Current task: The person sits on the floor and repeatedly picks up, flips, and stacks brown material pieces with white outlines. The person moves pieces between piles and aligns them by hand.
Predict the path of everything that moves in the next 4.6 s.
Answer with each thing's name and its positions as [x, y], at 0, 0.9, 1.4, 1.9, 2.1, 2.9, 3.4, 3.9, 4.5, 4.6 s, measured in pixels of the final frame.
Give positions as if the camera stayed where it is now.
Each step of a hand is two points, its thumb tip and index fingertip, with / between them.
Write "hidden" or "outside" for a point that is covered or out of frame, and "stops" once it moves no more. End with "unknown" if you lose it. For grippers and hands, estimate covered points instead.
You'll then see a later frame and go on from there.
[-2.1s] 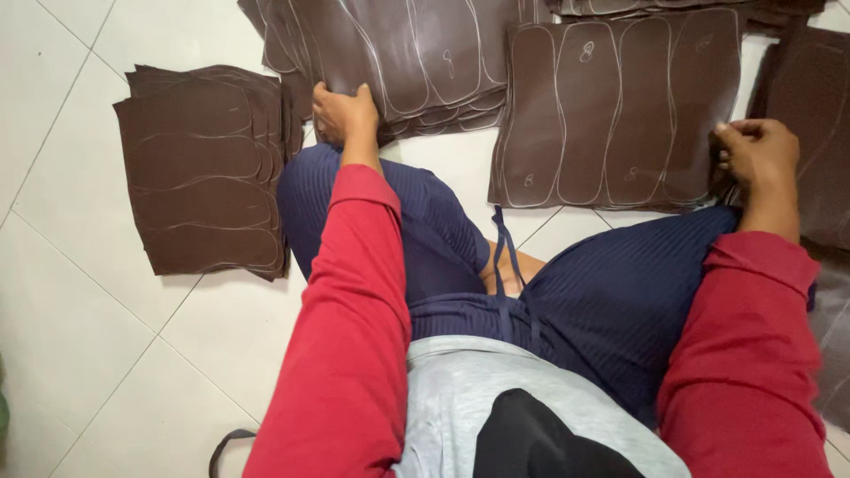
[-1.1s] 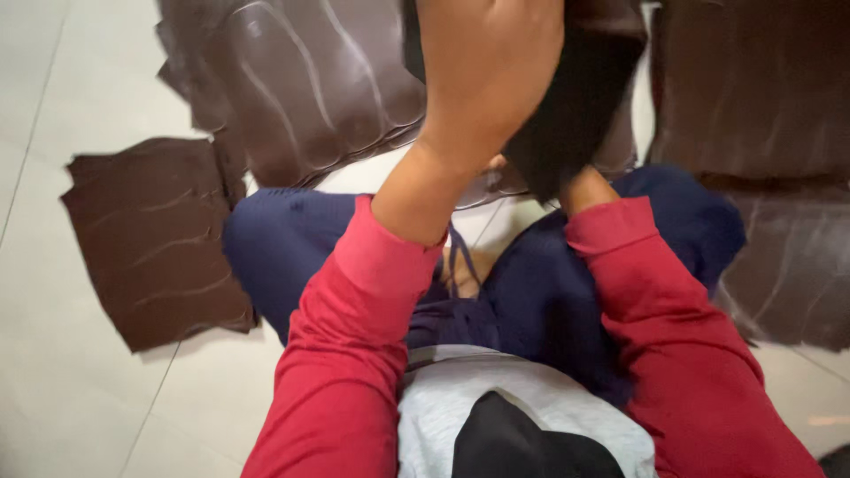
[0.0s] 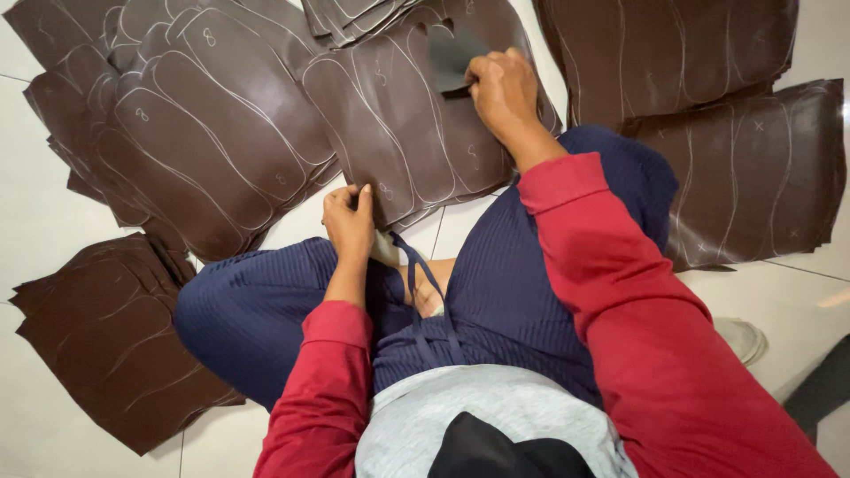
brown sheet with white outlines marked 8: [418, 122] [430, 114] [423, 109] [398, 103] [362, 103] [301, 165] [301, 165] [301, 165] hidden hidden
brown sheet with white outlines marked 8: [219, 133] [219, 133] [219, 133] [219, 133] [219, 133] [227, 132] [213, 135] outside [435, 95] [437, 95]
left hand: [368, 189]/[359, 192] [362, 187]/[352, 193] [363, 185]/[354, 191] [395, 187]/[385, 198] [376, 177]/[370, 193] [223, 183]/[173, 216] [172, 115]/[174, 121] outside [370, 157]/[345, 147] [373, 166]/[346, 150]
right hand: [474, 80]/[471, 74] [511, 54]/[527, 41] [508, 51]/[526, 39] unknown

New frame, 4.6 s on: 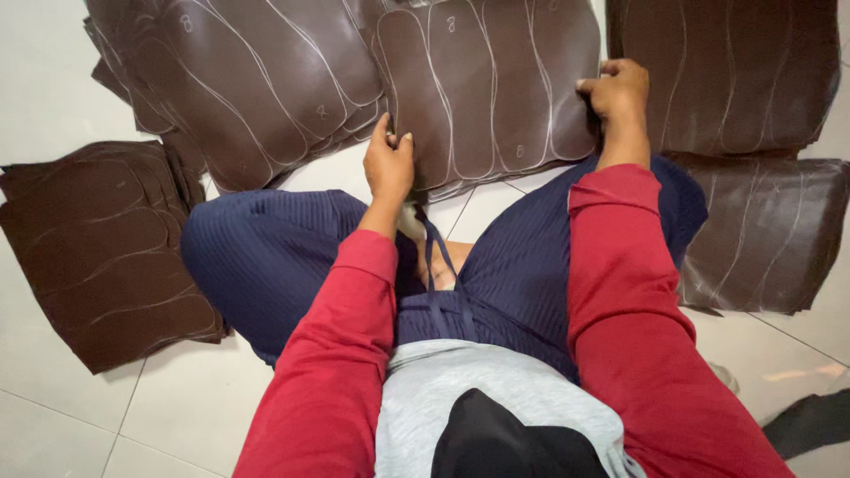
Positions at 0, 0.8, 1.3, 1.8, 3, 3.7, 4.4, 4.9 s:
brown sheet with white outlines marked 8: [487, 88] [503, 78] [503, 78] [503, 78] hidden hidden hidden hidden
brown sheet with white outlines marked 8: [266, 77] [266, 77] [276, 76] [278, 60] [489, 104] [493, 77] stops
left hand: [409, 139]/[385, 118] [249, 108]/[181, 109] [248, 120]/[194, 132] [237, 47]/[215, 32] [399, 132]/[394, 129] [284, 105]/[225, 114] [238, 117]/[177, 141] [199, 134]/[178, 136]
right hand: [577, 82]/[601, 63] [592, 41]/[622, 28] [604, 38]/[628, 33] [611, 32]/[643, 23] [574, 55]/[628, 0] [524, 84]/[559, 20] [496, 73]/[511, 22] [391, 97]/[386, 79]

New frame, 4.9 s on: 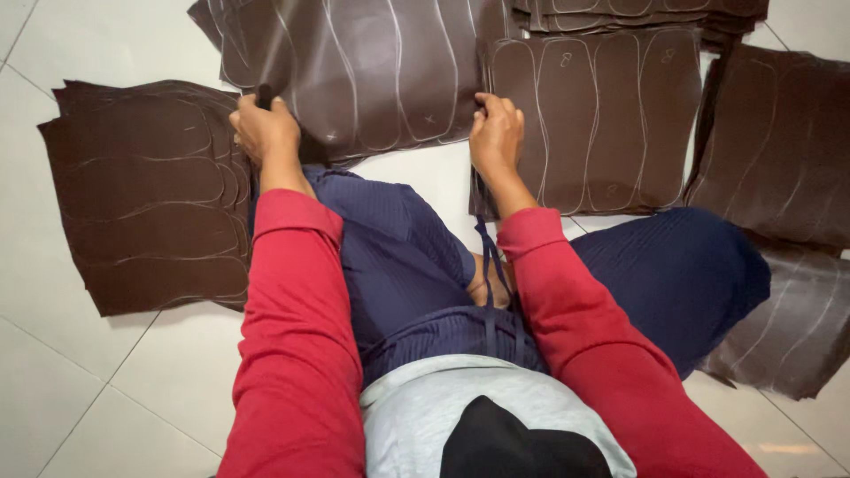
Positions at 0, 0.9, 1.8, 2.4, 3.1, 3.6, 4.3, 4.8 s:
brown sheet with white outlines marked X: [372, 66] [381, 57] [389, 51] [387, 61] [523, 26] [799, 195] [779, 337] [764, 329]
left hand: [276, 100]/[254, 97] [310, 101]/[277, 83] [300, 82]/[275, 79] [295, 82]/[283, 93] outside outside [771, 345]/[751, 278] [613, 162]/[601, 119]
right hand: [476, 113]/[477, 94] [452, 111]/[468, 98] [428, 153]/[443, 105] [426, 159]/[441, 109] [515, 133]/[415, 134] [736, 286]/[688, 222] [799, 384]/[798, 377] [755, 383]/[759, 375]

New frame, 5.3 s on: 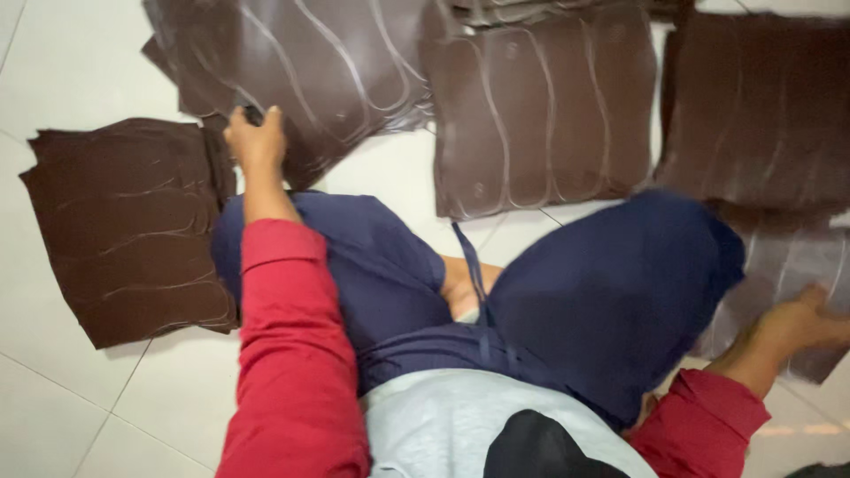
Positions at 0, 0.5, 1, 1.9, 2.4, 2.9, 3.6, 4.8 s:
bunch of brown outlined sheets marked X: [332, 73] [333, 50] [322, 44] [288, 51] [281, 48] [293, 51] [290, 44] [294, 32]
left hand: [276, 103]/[234, 101] [273, 89]/[254, 93] [273, 86]/[254, 88] [218, 100]/[182, 82] [228, 97]/[185, 80] [242, 88]/[213, 89] [250, 81]/[183, 74] [268, 100]/[208, 75]
right hand: [814, 289]/[832, 288] [409, 86]/[415, 49] [404, 15]/outside [441, 7]/outside [378, 39]/[400, 30] [405, 29]/[417, 14] outside [411, 16]/outside

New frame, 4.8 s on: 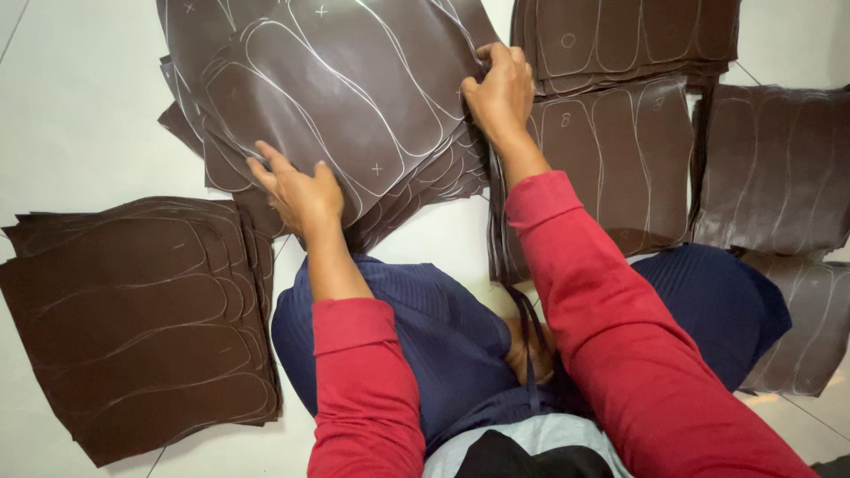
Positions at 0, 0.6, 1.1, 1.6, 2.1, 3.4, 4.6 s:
bunch of brown outlined sheets marked X: [348, 96] [368, 87] [365, 85] [358, 78] [353, 96] [491, 147] [582, 193]
left hand: [318, 167]/[251, 142] [345, 136]/[347, 153] [353, 134]/[354, 152] [346, 134]/[352, 136] [340, 121]/[341, 117] [358, 159]/[329, 164] [493, 231]/[495, 223]
right hand: [470, 80]/[482, 57] [385, 162]/[390, 147] [470, 85]/[490, 74] [369, 159]/[375, 149] [404, 146]/[398, 131] [549, 127]/[541, 105] [652, 197]/[650, 193]

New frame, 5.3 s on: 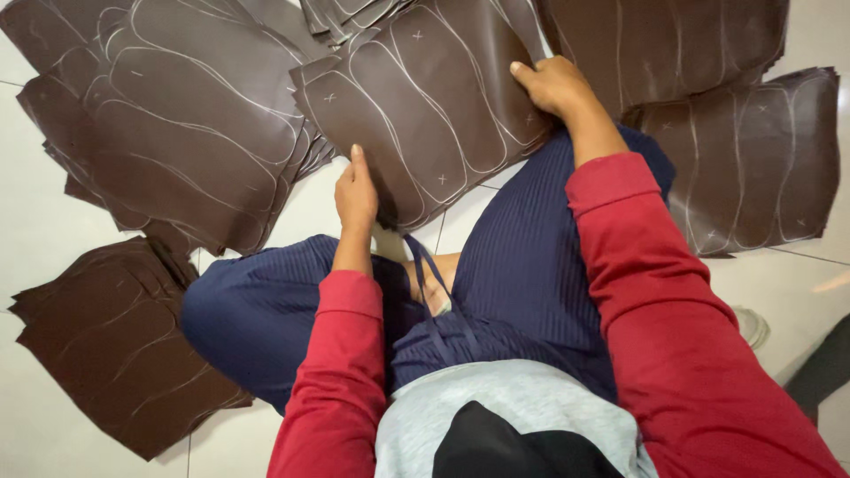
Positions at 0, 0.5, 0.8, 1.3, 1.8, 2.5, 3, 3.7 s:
bunch of brown outlined sheets marked X: [422, 109] [451, 97] [719, 153] [731, 172] [744, 140] stops
brown sheet with white outlines marked 1: [193, 126] [193, 126] [193, 126] [193, 126] [193, 126] [228, 121] [263, 91] [236, 88]
left hand: [361, 149]/[367, 169] [373, 118]/[362, 106] [623, 108]/[588, 78] [701, 220]/[662, 158] [325, 146]/[303, 130] [181, 154]/[154, 191] [164, 163]/[104, 175] [159, 174]/[150, 176]
right hand: [514, 68]/[534, 83] [539, 72]/[557, 54] unknown

